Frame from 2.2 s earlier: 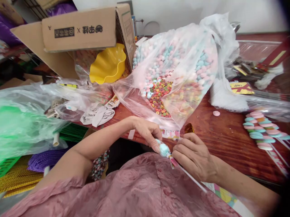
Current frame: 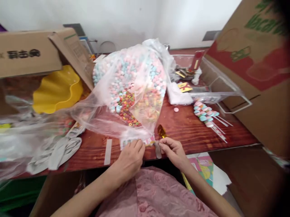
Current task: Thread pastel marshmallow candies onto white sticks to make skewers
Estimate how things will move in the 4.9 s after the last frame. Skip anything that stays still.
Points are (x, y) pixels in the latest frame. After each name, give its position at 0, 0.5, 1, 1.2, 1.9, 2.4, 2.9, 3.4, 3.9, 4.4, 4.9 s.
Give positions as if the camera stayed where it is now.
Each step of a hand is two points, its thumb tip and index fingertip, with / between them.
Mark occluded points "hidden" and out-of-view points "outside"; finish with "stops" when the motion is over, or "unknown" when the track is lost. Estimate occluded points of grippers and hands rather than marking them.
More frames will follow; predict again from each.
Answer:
pastel marshmallow skewer: hidden (207, 114) (208, 113) (213, 113) (190, 134) (173, 144) (168, 149) (157, 149) (151, 152) (151, 154) (148, 154)
printed clear candy wrapper: (145, 142) (144, 138) (144, 138) (145, 139) (142, 142) (142, 143) (142, 144) (142, 146) (142, 149) (141, 149) (144, 155)
left hand: (136, 156)/(142, 151) (139, 143)/(143, 143) (140, 143)/(144, 144) (141, 142)/(143, 146) (139, 145)/(141, 148) (140, 144)/(141, 146) (140, 146)/(142, 148) (141, 148)/(142, 146) (141, 150)/(140, 148) (140, 147)/(137, 148) (149, 154)/(145, 152)
right hand: (162, 142)/(162, 147) (215, 120)/(215, 120) (215, 117)/(214, 120) (222, 120)/(220, 121) (200, 140)/(199, 140) (186, 148)/(182, 148) (183, 152)/(178, 151) (173, 154)/(167, 152) (168, 156)/(162, 156) (169, 162)/(161, 160) (161, 155)/(155, 157)

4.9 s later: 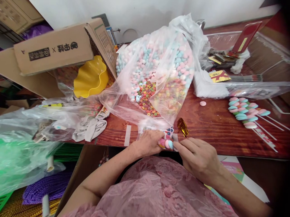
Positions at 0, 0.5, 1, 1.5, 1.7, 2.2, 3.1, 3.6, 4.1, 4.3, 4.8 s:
pastel marshmallow skewer: (166, 144) (164, 140) (158, 132) (163, 137) (164, 139) (155, 145) (167, 135) (168, 147) (159, 137) (159, 138) (161, 140)
printed clear candy wrapper: (163, 143) (165, 140) (162, 134) (163, 139) (164, 141) (154, 147) (167, 135) (168, 147) (158, 138) (158, 139) (159, 142)
gold twist tie: hidden hidden hidden hidden hidden hidden hidden hidden (183, 124) (194, 119) (190, 125)
left hand: (166, 144)/(163, 142) (172, 145)/(171, 142) (165, 127)/(162, 129) (165, 127)/(170, 131) (166, 130)/(167, 140) (169, 137)/(162, 145) (167, 140)/(166, 148) (167, 148)/(165, 153) (165, 134)/(165, 138) (165, 133)/(165, 138) (169, 135)/(168, 140)
right hand: (181, 147)/(174, 148) (183, 134)/(176, 137) (173, 130)/(167, 117) (167, 130)/(163, 130) (168, 131)/(163, 130) (172, 138)/(161, 136) (175, 143)/(171, 140) (177, 143)/(176, 148) (189, 123)/(188, 127) (196, 120)/(195, 122) (196, 124)/(192, 119)

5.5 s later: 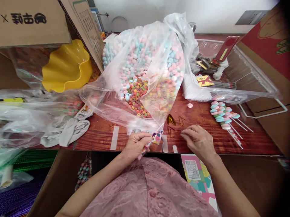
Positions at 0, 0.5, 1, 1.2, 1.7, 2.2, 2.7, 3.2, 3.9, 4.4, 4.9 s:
pastel marshmallow skewer: (147, 145) (150, 144) (151, 145) (150, 146) (150, 143) (147, 165) (147, 167) (145, 164) (165, 132) (156, 127) (153, 139)
printed clear candy wrapper: (146, 147) (149, 145) (151, 146) (149, 147) (150, 143) (145, 166) (145, 166) (144, 164) (165, 132) (157, 125) (153, 139)
gold twist tie: (182, 134) (181, 135) (156, 139) (154, 140) (157, 140) (161, 156) (160, 171) hidden hidden (153, 141) hidden
left hand: (152, 138)/(153, 143) (157, 140)/(158, 144) (156, 142)/(157, 148) (156, 144)/(156, 149) (156, 142)/(155, 149) (160, 165)/(159, 165) (161, 181)/(158, 174) (151, 175)/(165, 161) (165, 143)/(171, 142) (153, 134)/(163, 128) (155, 148)/(155, 133)
right hand: (180, 133)/(180, 135) (183, 135)/(182, 139) (162, 144)/(153, 141) (162, 144)/(152, 142) (159, 145)/(158, 144) (169, 166)/(160, 168) (165, 172)/(159, 175) (158, 167)/(154, 173) (171, 136)/(170, 142) (161, 143)/(155, 146) (158, 139)/(156, 144)

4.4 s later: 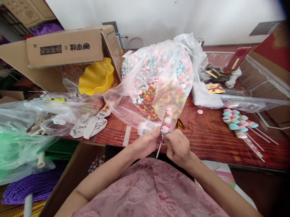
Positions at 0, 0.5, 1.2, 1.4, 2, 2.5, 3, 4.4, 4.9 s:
pastel marshmallow skewer: (166, 125) (163, 136) hidden hidden hidden hidden hidden hidden hidden
pastel marshmallow skewer: (234, 127) (234, 127) (234, 127) (234, 127) (235, 126) (230, 130) (214, 116) (205, 114) (199, 122)
printed clear candy wrapper: (167, 123) (163, 136) hidden hidden hidden hidden hidden hidden hidden
printed clear candy wrapper: (147, 128) (147, 128) (155, 135) (159, 135) (162, 134) (160, 133) (159, 132) (158, 131) (157, 131)
pink marshmallow candy: hidden hidden hidden hidden hidden (199, 117) (199, 117) (196, 116) (188, 123)
left hand: (163, 129)/(172, 126) (164, 144)/(164, 132) (104, 163)/(108, 158) (149, 148)/(154, 145) (157, 135)/(157, 138) (157, 134)/(155, 139) (153, 137)/(155, 141) stops
right hand: (170, 140)/(165, 143) (167, 136)/(165, 140) (168, 143)/(167, 148) (176, 139)/(175, 145) (243, 139)/(242, 142) (246, 142)/(244, 141) (232, 119)/(232, 122) (208, 104)/(217, 112) unknown

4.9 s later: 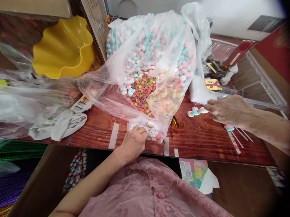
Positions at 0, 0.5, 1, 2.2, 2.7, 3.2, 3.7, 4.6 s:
pastel marshmallow skewer: (196, 121) (190, 133) (182, 148) (169, 149) (163, 153) (165, 158) (162, 154) (153, 154)
printed clear candy wrapper: (151, 132) (151, 133) (153, 133) (156, 140) (152, 144) (154, 147) (157, 148) (149, 149)
pink marshmallow candy: (183, 122) (175, 130) (165, 139) hidden hidden hidden hidden hidden
left hand: (143, 137)/(147, 140) (145, 135)/(148, 140) (147, 135)/(149, 137) (152, 143)/(155, 139) (155, 151)/(149, 146) (164, 157)/(156, 150) (167, 155)/(162, 153) (161, 135)/(160, 140)

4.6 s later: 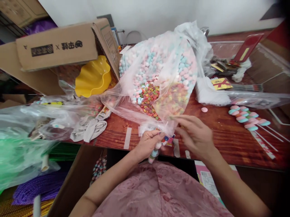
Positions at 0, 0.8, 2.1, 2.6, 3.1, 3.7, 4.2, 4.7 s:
pastel marshmallow skewer: (157, 147) (161, 152) (171, 156) (161, 147) (167, 152) (163, 147) (166, 143) (152, 159)
printed clear candy wrapper: (157, 147) (160, 155) (171, 156) (161, 148) (165, 154) (163, 148) (165, 143) (150, 159)
gold twist tie: (183, 133) (183, 133) (183, 133) (186, 134) (176, 140) (171, 143) (174, 140) (167, 152)
left hand: (166, 133)/(167, 140) (170, 142)/(167, 146) (169, 159)/(167, 163) (168, 145)/(167, 150) (174, 145)/(173, 150) (169, 143)/(167, 151) (173, 143)/(173, 151) (169, 163)/(165, 163)
right hand: (179, 129)/(173, 125) (171, 136)/(167, 137) (176, 155)/(175, 161) (188, 140)/(185, 144) (184, 147)/(175, 142) (172, 148)/(173, 144) (171, 145)/(171, 148) (177, 164)/(166, 163)

